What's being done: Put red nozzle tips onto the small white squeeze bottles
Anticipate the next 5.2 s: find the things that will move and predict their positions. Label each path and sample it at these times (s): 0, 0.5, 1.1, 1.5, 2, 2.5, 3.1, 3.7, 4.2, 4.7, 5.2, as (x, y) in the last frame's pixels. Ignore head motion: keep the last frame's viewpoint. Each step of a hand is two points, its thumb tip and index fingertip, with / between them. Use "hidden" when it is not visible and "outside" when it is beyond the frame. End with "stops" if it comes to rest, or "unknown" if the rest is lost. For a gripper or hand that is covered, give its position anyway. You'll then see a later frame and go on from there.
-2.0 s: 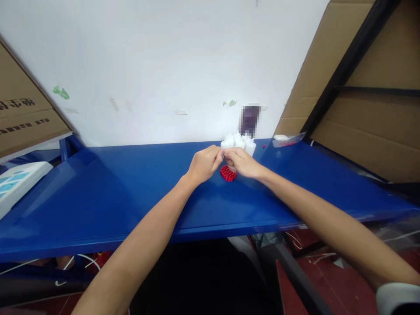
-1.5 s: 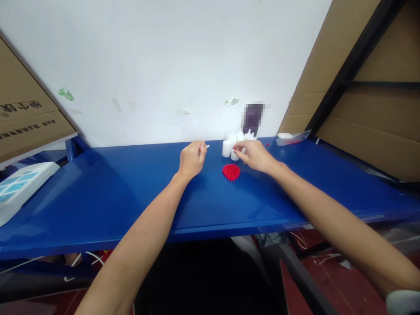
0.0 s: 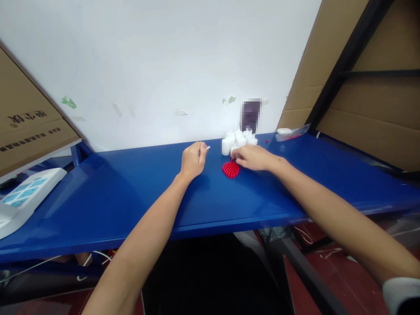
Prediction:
white nozzle cap: (207, 148) (208, 149) (215, 157) (229, 150) (237, 142) (244, 138) (240, 136) hidden hidden hidden hidden
white nozzle cap: hidden hidden hidden hidden hidden hidden hidden (216, 155) (218, 158) (206, 152) hidden
red nozzle tip: hidden hidden hidden hidden hidden (214, 155) (219, 151) (222, 151) (227, 153) (232, 156) (237, 158)
left hand: (204, 144)/(207, 154) (206, 144)/(208, 154) (215, 150)/(214, 162) (225, 153)/(227, 153) (217, 149)/(218, 150) (212, 157)/(212, 164) (218, 153)/(221, 157) (220, 154)/(222, 155) (223, 156)/(225, 157) (214, 147)/(211, 154) (215, 150)/(211, 158)
right hand: (238, 159)/(233, 161) (238, 163)/(229, 162) (231, 156)/(229, 160) (224, 152)/(229, 159) (232, 144)/(232, 148) (242, 141)/(242, 140) (240, 140)/(236, 134) (222, 153)/(225, 157) (224, 152)/(231, 156) (234, 144)/(239, 152) (239, 159)/(238, 162)

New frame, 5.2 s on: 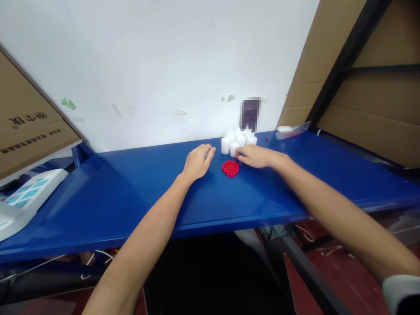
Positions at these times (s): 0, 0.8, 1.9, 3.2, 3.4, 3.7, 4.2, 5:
left hand: (215, 149)/(211, 158) (216, 151)/(212, 160) (217, 152)/(213, 162) (221, 152)/(218, 163) (225, 153)/(222, 165) (226, 155)/(223, 168) (225, 157)/(225, 168) (223, 155)/(223, 163)

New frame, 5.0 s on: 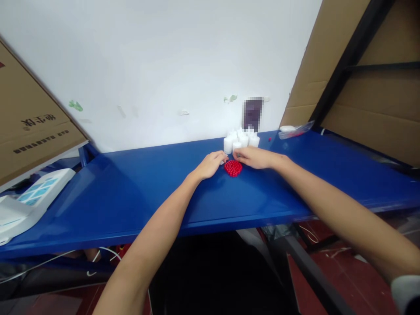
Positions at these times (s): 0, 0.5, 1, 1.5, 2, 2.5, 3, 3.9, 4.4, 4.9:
small white squeeze bottle: (236, 147) (236, 147) (236, 147) (236, 147) (236, 147) (236, 147) (236, 147) (236, 147) (236, 150) (254, 157)
white nozzle cap: hidden (221, 150) (226, 151) (229, 147) (247, 135) (246, 135) (245, 135) hidden hidden hidden
white nozzle cap: hidden hidden hidden hidden hidden hidden hidden hidden (237, 141) (257, 146)
left hand: (225, 154)/(225, 163) (226, 155)/(225, 144) (230, 158)/(230, 138) (227, 158)/(232, 136) (211, 154)/(214, 159) (215, 158)/(219, 160) (215, 159)/(220, 157) (221, 162)/(222, 165) (229, 163)/(220, 168) (227, 163)/(220, 168)
right hand: (237, 160)/(236, 162) (225, 151)/(223, 151) (226, 148)/(229, 153) (223, 151)/(225, 151) (244, 134)/(243, 135) (241, 135)/(240, 136) (240, 137)/(240, 137) (241, 139)/(239, 139) (239, 144)/(233, 143) (256, 151)/(252, 150)

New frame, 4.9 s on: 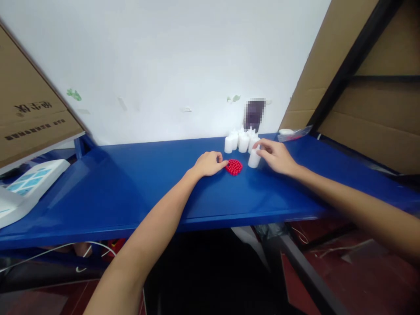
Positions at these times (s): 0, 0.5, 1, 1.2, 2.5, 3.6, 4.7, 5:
white nozzle cap: (258, 147) (257, 151) (258, 154) (255, 156) (245, 150) (243, 151) (239, 156) (240, 157)
red nozzle tip: hidden hidden hidden hidden hidden (223, 164) (232, 155) hidden
right hand: (257, 152)/(253, 151) (259, 151)/(254, 148) (251, 153)/(250, 157) (247, 157)/(248, 153) (238, 151)/(237, 155) (237, 153)/(237, 157) (231, 158)/(233, 158) (232, 160)/(234, 161)

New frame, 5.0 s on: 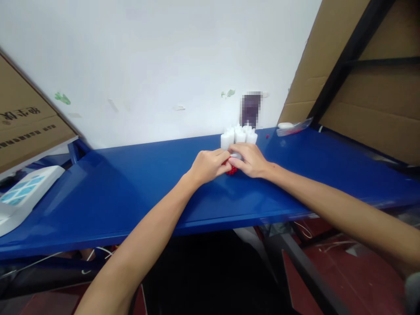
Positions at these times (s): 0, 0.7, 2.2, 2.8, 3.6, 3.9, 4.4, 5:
white nozzle cap: (235, 156) (235, 159) hidden hidden (194, 153) stops
white nozzle cap: hidden hidden hidden hidden (233, 144) (238, 156) hidden hidden
left hand: (228, 160)/(223, 165) (230, 163)/(223, 168) (195, 150)/(192, 160) (215, 145)/(209, 157) (230, 154)/(223, 162) (232, 157)/(228, 161) stops
right hand: (227, 158)/(230, 159) (228, 161)/(234, 165) (236, 144)/(238, 154) (232, 146)/(238, 158) (229, 142)/(231, 154) (232, 145)/(234, 163) (226, 154)/(235, 166) (226, 157)/(229, 167)

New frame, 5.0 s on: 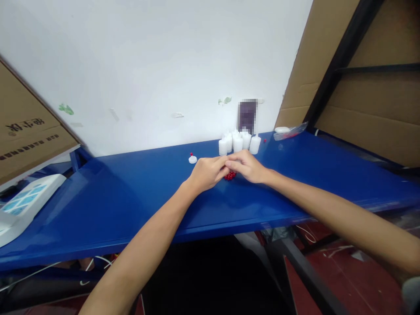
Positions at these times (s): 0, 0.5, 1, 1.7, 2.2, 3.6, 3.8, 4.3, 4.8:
white nozzle cap: hidden hidden hidden hidden hidden (231, 160) (226, 156) (216, 148) (207, 141)
red nozzle tip: hidden hidden hidden hidden hidden (223, 157) (218, 154) (207, 148) (197, 142)
left hand: (228, 165)/(227, 168) (232, 165)/(227, 168) (232, 167)/(227, 170) (190, 145)/(185, 156) (194, 146)/(188, 157) (222, 160)/(229, 158) (224, 162)/(230, 161) (227, 166)/(233, 162) (202, 140)/(201, 143)
right hand: (224, 163)/(228, 173) (228, 159)/(240, 170) (226, 160)/(236, 171) (224, 158)/(227, 163) (232, 154)/(232, 155) (221, 159)/(228, 167) (222, 160)/(227, 169) (227, 160)/(235, 170) (225, 154)/(226, 160)

